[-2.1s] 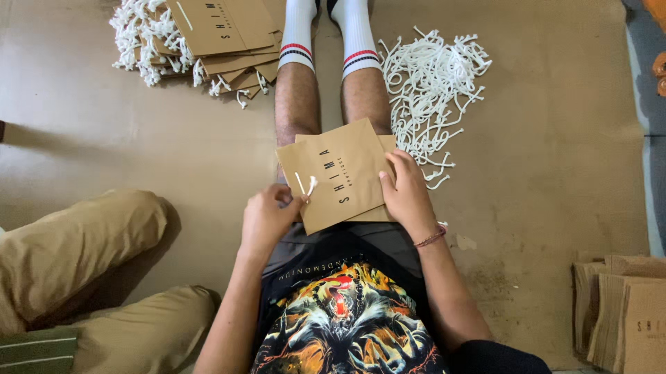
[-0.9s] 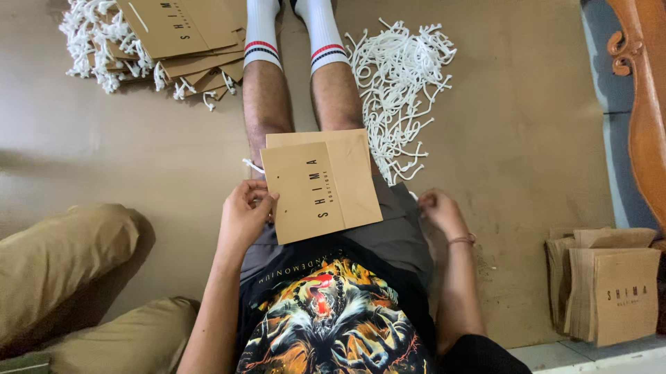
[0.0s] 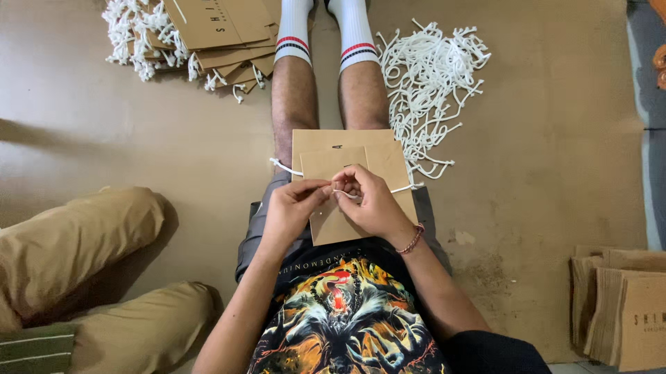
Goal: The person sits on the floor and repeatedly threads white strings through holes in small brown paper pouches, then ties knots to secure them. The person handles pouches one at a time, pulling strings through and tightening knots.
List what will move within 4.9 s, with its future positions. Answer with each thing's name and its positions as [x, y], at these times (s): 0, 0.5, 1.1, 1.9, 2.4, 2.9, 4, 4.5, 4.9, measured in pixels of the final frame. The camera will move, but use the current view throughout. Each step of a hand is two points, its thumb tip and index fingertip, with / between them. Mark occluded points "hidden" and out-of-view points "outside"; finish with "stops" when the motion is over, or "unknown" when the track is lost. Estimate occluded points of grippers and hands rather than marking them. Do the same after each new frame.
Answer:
white string: [380, 192] [376, 191] [378, 191] [377, 196] [344, 195] [324, 186] [324, 175] [330, 180] [319, 193]
left hand: [331, 190]/[331, 182] [320, 194]/[313, 181] [314, 191]/[312, 181] [320, 189]/[319, 185] [288, 183]/[290, 186] [320, 190]/[319, 172] [324, 179]/[326, 176] [335, 180]/[330, 182] [313, 200]/[311, 190]
right hand: [336, 194]/[334, 179] [324, 194]/[322, 193] [323, 180]/[326, 179] [327, 191]/[319, 187] [327, 196]/[318, 189] [323, 192]/[321, 185] [331, 182]/[328, 175] [343, 178]/[341, 179] [328, 190]/[324, 190]

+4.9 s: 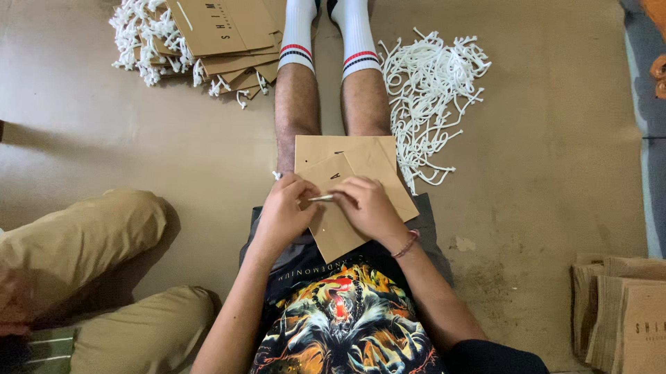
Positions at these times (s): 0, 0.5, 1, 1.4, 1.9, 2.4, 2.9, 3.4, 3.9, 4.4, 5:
brown paper pouch: [359, 202] [355, 191] [356, 180] [356, 180] [357, 180] [357, 180] [358, 181] [357, 173] [356, 175] [349, 176] [346, 174]
white string: [323, 198] [349, 189] [338, 169] [339, 182] [338, 179] [338, 177] [335, 183] [335, 182] [301, 207] [327, 193] [333, 192]
left hand: [317, 205]/[315, 195] [325, 205]/[314, 179] [340, 207]/[336, 188] [331, 202]/[320, 186] [309, 212]/[306, 201] [316, 215]/[318, 202] [320, 211]/[319, 208] [321, 209]/[313, 211] [271, 201]/[275, 199] [315, 204]/[324, 191] [330, 195]/[332, 196]
right hand: [331, 195]/[328, 195] [380, 202]/[376, 185] [337, 197]/[339, 197] [332, 208]/[330, 200] [331, 206]/[332, 205] [328, 207]/[326, 205] [328, 213]/[323, 209] [336, 208]/[321, 198] [339, 205]/[325, 193] [337, 190]/[328, 173] [332, 191]/[331, 196]

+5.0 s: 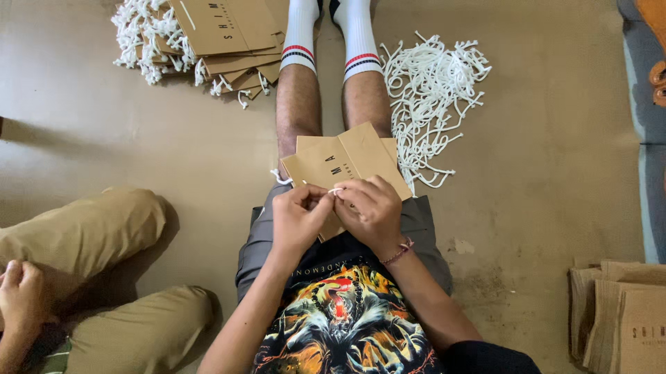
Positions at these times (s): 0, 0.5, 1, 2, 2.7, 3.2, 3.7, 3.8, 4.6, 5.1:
brown paper pouch: [348, 175] [345, 175] [339, 174] [331, 174] [349, 175] [356, 176] [356, 178] [347, 173] [218, 19] [218, 19]
brown paper pouch: [309, 143] [309, 143] [309, 143] [309, 143] [309, 143] [309, 143] [324, 158] [327, 161] [347, 182] [364, 203]
white string: [334, 192] [332, 191] [329, 197] [300, 215] [283, 177] [311, 208] [319, 184] [311, 171] [183, 19] [183, 19]
left hand: [331, 196]/[333, 196] [338, 198]/[336, 193] [336, 199]/[332, 194] [283, 182]/[282, 182] [256, 174]/[253, 172] [319, 220]/[316, 215] [326, 218]/[312, 192] [305, 212]/[298, 181] [318, 200]/[294, 172] [333, 211]/[340, 202]
right hand: [334, 192]/[333, 197] [342, 191]/[341, 189] [343, 192]/[341, 191] [325, 210]/[312, 204] [331, 211]/[321, 207] [328, 216]/[329, 216] [330, 224]/[325, 224] [351, 197]/[340, 188] [428, 181]/[432, 181] [431, 163]/[434, 153]

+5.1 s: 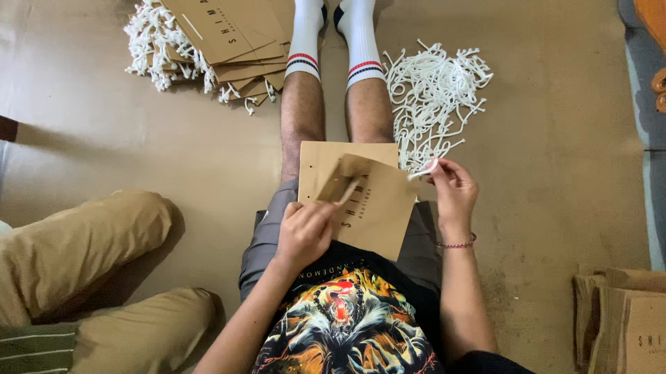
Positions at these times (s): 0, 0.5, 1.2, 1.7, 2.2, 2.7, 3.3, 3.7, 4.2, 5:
white string: [420, 173] [377, 196] [390, 201] [384, 198] [381, 200] [385, 206] [385, 211] [388, 214] [389, 214] [334, 188]
left hand: [334, 214]/[341, 206] [326, 206]/[315, 194] [334, 211]/[319, 191] [315, 202]/[308, 191] [311, 194]/[311, 188] [327, 199]/[328, 195] [329, 205]/[324, 200] [327, 204]/[322, 201] [324, 204]/[327, 201] [323, 188]/[322, 179]
right hand: [431, 168]/[434, 158] [353, 202]/[353, 194] [334, 214]/[331, 208] [331, 196]/[334, 195] [327, 194]/[327, 195] [338, 201]/[328, 197] [337, 204]/[328, 199] [340, 204]/[330, 200] [339, 206]/[330, 201] [348, 190]/[339, 189]

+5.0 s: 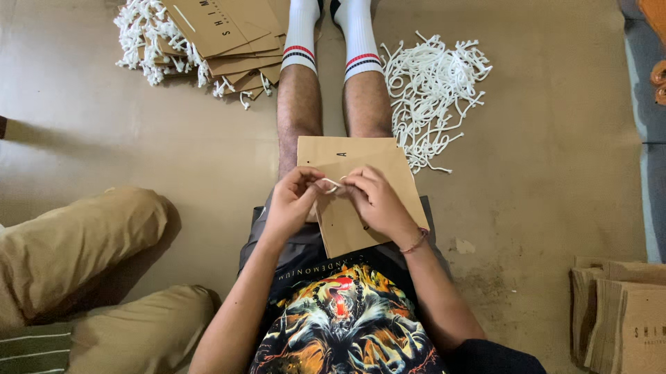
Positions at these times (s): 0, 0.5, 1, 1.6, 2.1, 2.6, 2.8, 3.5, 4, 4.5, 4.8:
brown paper pouch: [369, 202] [368, 202] [371, 202] [360, 202] [350, 191] [351, 186] [354, 185] stops
white string: [333, 184] [338, 190] [335, 184] [325, 184] [358, 181] [343, 177] [336, 181] [332, 184] stops
left hand: [322, 183]/[321, 175] [337, 194]/[335, 192] [334, 194]/[336, 190] [336, 189]/[331, 191] [319, 203]/[301, 183] [312, 184]/[317, 179] [330, 193]/[339, 189] [322, 209]/[310, 189] [314, 210]/[311, 206] [313, 210]/[317, 204] [320, 211]/[319, 209]
right hand: [348, 186]/[339, 185] [340, 197]/[329, 185] [340, 192]/[340, 185] [342, 194]/[337, 170] [414, 177]/[413, 173] [363, 186]/[353, 178] [341, 199]/[333, 188] [328, 208]/[327, 206] [325, 211]/[327, 209] [323, 219]/[321, 215] [328, 215]/[324, 212]

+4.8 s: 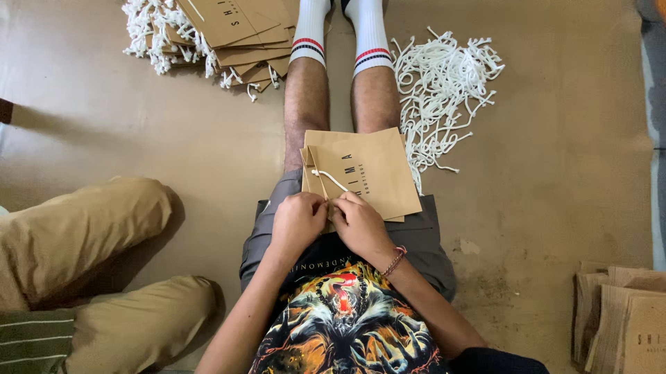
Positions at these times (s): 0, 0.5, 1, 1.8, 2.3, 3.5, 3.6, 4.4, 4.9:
white string: [335, 181] [336, 181] [336, 182] [339, 196] [335, 189] [342, 191] [341, 190] [285, 153] [289, 167]
left hand: [326, 207]/[324, 206] [328, 208]/[322, 207] [329, 210]/[324, 204] [326, 203]/[341, 199] [342, 198]/[337, 189] [350, 193]/[341, 193] [349, 191]/[338, 194] [290, 179]/[303, 178] [312, 195]/[309, 184]
right hand: [333, 212]/[329, 209] [334, 211]/[329, 208] [338, 209]/[322, 197] [336, 201]/[336, 188] [337, 192]/[332, 186] [359, 187]/[356, 188] [357, 187]/[355, 186] [427, 162]/[432, 136] [444, 175]/[443, 174]

